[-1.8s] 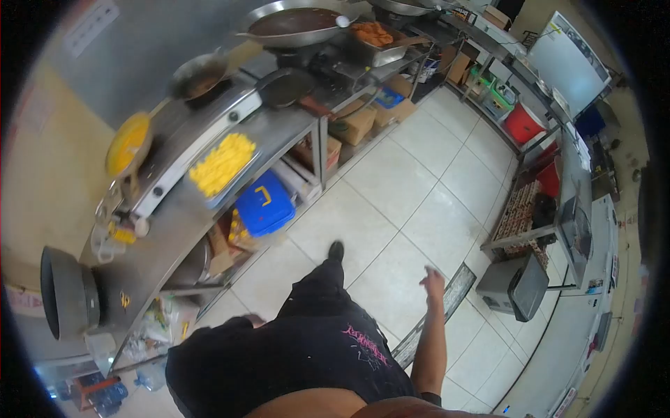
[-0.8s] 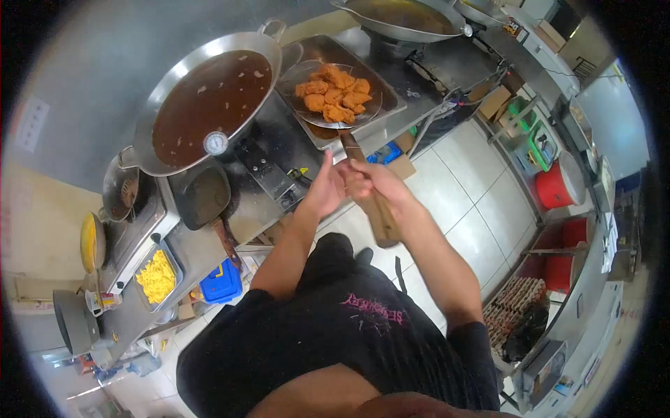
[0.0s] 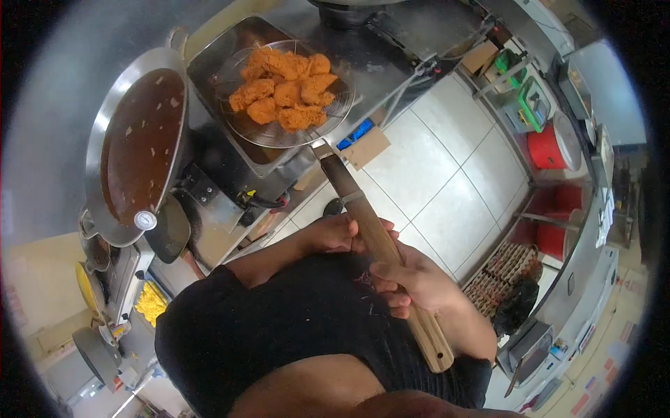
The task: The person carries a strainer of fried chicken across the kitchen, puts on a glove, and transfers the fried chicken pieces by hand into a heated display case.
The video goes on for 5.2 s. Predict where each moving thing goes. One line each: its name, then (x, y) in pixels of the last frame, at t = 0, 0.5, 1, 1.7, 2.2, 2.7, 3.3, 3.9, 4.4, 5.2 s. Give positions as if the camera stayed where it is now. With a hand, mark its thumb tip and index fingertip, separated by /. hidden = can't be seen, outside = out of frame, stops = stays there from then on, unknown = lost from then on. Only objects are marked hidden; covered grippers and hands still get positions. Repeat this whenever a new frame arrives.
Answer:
wire strainer of fried chicken with wooden handle: (287, 94) (537, 189) (585, 303) (546, 363) (541, 357) (529, 357) stops
left hand: (351, 221)/(393, 224) (483, 328)/(486, 316) (542, 348)/(530, 357) (546, 357)/(532, 364) (538, 357)/(529, 358) (561, 291)/(556, 288) (555, 202)/(551, 199) (601, 234)/(603, 234) (599, 242)/(598, 240) (608, 239)/(608, 239)
right hand: (374, 269)/(367, 255) (487, 368)/(484, 352) (537, 368)/(539, 360) (552, 359)/(551, 356) (542, 367)/(538, 360) (530, 329)/(530, 325) (545, 281)/(542, 279) (544, 219)/(540, 215) (559, 216)/(556, 214) (562, 217)/(558, 216)

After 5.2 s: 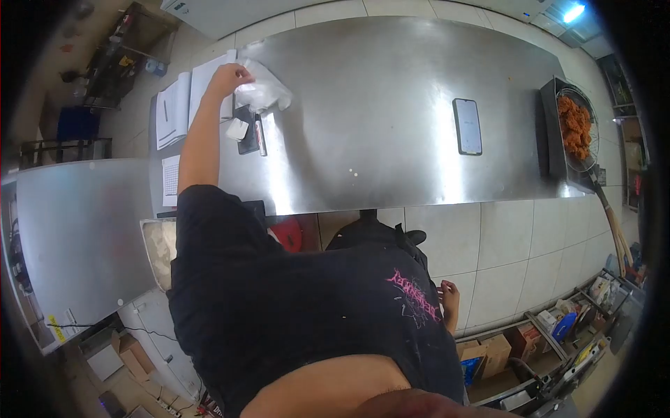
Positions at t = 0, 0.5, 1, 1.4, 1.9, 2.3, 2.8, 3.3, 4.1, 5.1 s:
clear plastic glove: (254, 82) (242, 77) (342, 63) (529, 303) (554, 326) (583, 298) (592, 292) (602, 306) (595, 304) (614, 305)
left hand: (253, 80)/(246, 78) (230, 62)/(220, 66) (343, 48)/(340, 53) (545, 291)/(543, 288) (566, 317)/(564, 312) (585, 279)/(588, 277) (597, 288)/(599, 284) (598, 316)/(600, 313) (599, 325)/(602, 322) (623, 295)/(621, 292)
right hand: (442, 282)/(442, 281) (430, 289)/(429, 290) (446, 273)/(450, 269) (531, 303)/(549, 279) (564, 319)/(561, 318) (589, 307)/(588, 309) (594, 294)/(595, 292) (598, 303)/(602, 297) (584, 298)/(587, 288) (614, 309)/(616, 297)

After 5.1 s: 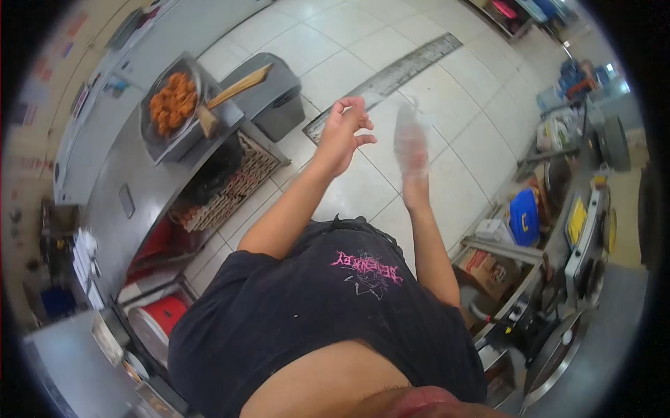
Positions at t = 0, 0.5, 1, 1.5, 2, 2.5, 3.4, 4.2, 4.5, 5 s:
wire strainer of fried chicken with wooden handle: (176, 102) (176, 102) (176, 102) (176, 109) (186, 137) (196, 138) (194, 148) (228, 195) (214, 217) (244, 93)
empty wire strainer with wooden handle: (169, 121) (169, 121) (169, 121) (170, 129) (169, 160) (170, 152) (159, 162) (196, 202) (192, 216) (222, 89)
grey plastic tub: (183, 113) (183, 113) (183, 113) (177, 122) (187, 145) (195, 145) (200, 143) (232, 180) (224, 199) (260, 89)
clear plastic glove: (411, 144) (361, 146) hidden hidden hidden hidden hidden hidden hidden hidden
left hand: (371, 111)/(369, 112) (367, 182)/(365, 175) (222, 140)/(230, 133) (169, 158)/(173, 155) (144, 199)/(151, 191) (139, 189)/(147, 182) (129, 173)/(142, 168) (168, 170)/(173, 173) (162, 174)/(167, 178) (206, 55)/(211, 61)
right hand: (415, 151)/(403, 129) (400, 123)/(364, 105) (427, 126)/(411, 117) (398, 118)/(381, 113) (210, 87)/(214, 95) (228, 102)/(239, 102) (241, 166)/(262, 160) (268, 244)/(280, 238) (270, 280)/(280, 275) (298, 188)/(315, 185)

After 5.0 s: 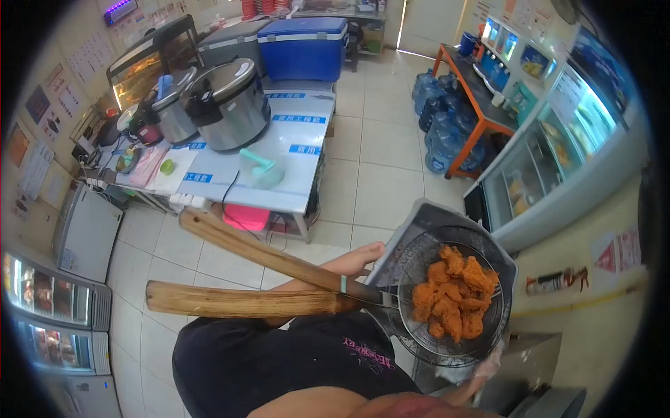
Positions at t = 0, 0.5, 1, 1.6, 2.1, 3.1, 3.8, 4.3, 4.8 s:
wire strainer of fried chicken with wooden handle: (452, 296) (441, 127) (442, 73) (394, 39) (361, 30) (268, 53) (233, 89) (221, 100) (224, 106)
empty wire strainer with wooden handle: (435, 297) (436, 134) (440, 77) (393, 40) (362, 32) (270, 55) (236, 90) (225, 102) (227, 108)
grey plastic tub: (440, 283) (432, 128) (435, 75) (389, 40) (357, 32) (267, 56) (233, 91) (223, 102) (225, 107)
left hand: (383, 248)/(388, 256) (387, 104)/(392, 109) (408, 58)/(410, 62) (369, 34)/(371, 37) (342, 31)/(344, 33) (268, 54)/(267, 55) (247, 79)/(244, 82) (233, 88)/(231, 92) (251, 94)/(250, 97)
right hand: (492, 352)/(496, 343) (495, 171)/(494, 173) (481, 99)/(482, 101) (426, 45)/(426, 47) (382, 28)/(381, 30) (273, 42)/(273, 45) (224, 79)/(224, 83) (212, 90)/(210, 94) (216, 93)/(215, 96)

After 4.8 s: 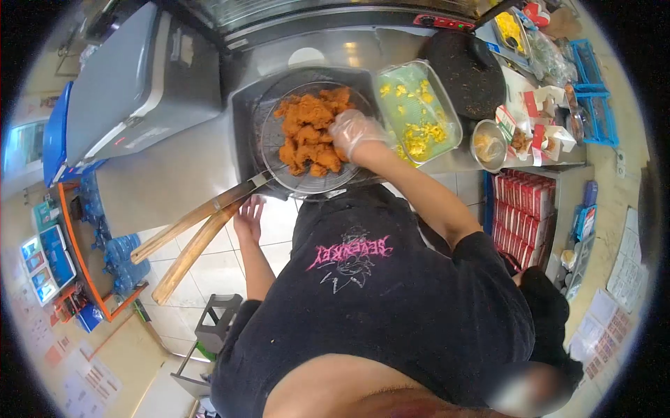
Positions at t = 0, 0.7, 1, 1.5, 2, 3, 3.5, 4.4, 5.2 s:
small fried chicken scrap: (337, 127) (460, 77) stops
fried chicken piece: hidden hidden hidden hidden (293, 116) (246, 67) outside hidden hidden
fried chicken piece: hidden hidden hidden hidden hidden hidden hidden (295, 115) outside
left hand: (233, 204)/(240, 196) (280, 230)/(285, 226) (282, 226)/(288, 223) (270, 238)/(276, 234) (251, 219)/(259, 217) (215, 196)/(212, 196) (216, 169)/(208, 167) (217, 168)/(209, 165) (220, 166)/(212, 163)
right hand: (342, 138)/(344, 131) (463, 82)/(463, 79) (383, 76)/(385, 62) (271, 106)/(274, 99) (287, 126)/(289, 99) (243, 74)/(239, 52) (249, 13)/(253, 7) (304, 133)/(289, 96) outside

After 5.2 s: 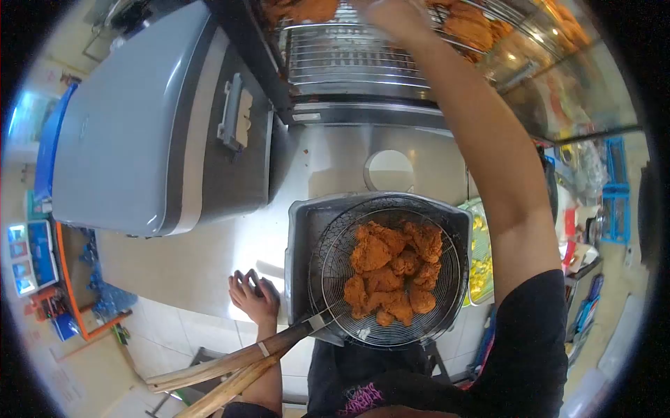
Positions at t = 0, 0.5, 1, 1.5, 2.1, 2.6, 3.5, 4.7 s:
fried chicken piece: (371, 254) (371, 254) (371, 254) (371, 254) (371, 254) (413, 211) hidden hidden
right hand: (367, 7)/(361, 5) outside outside (406, 9)/(413, 11) (380, 277)/(389, 236) (430, 222)/(409, 205) outside (414, 264)/(436, 233)

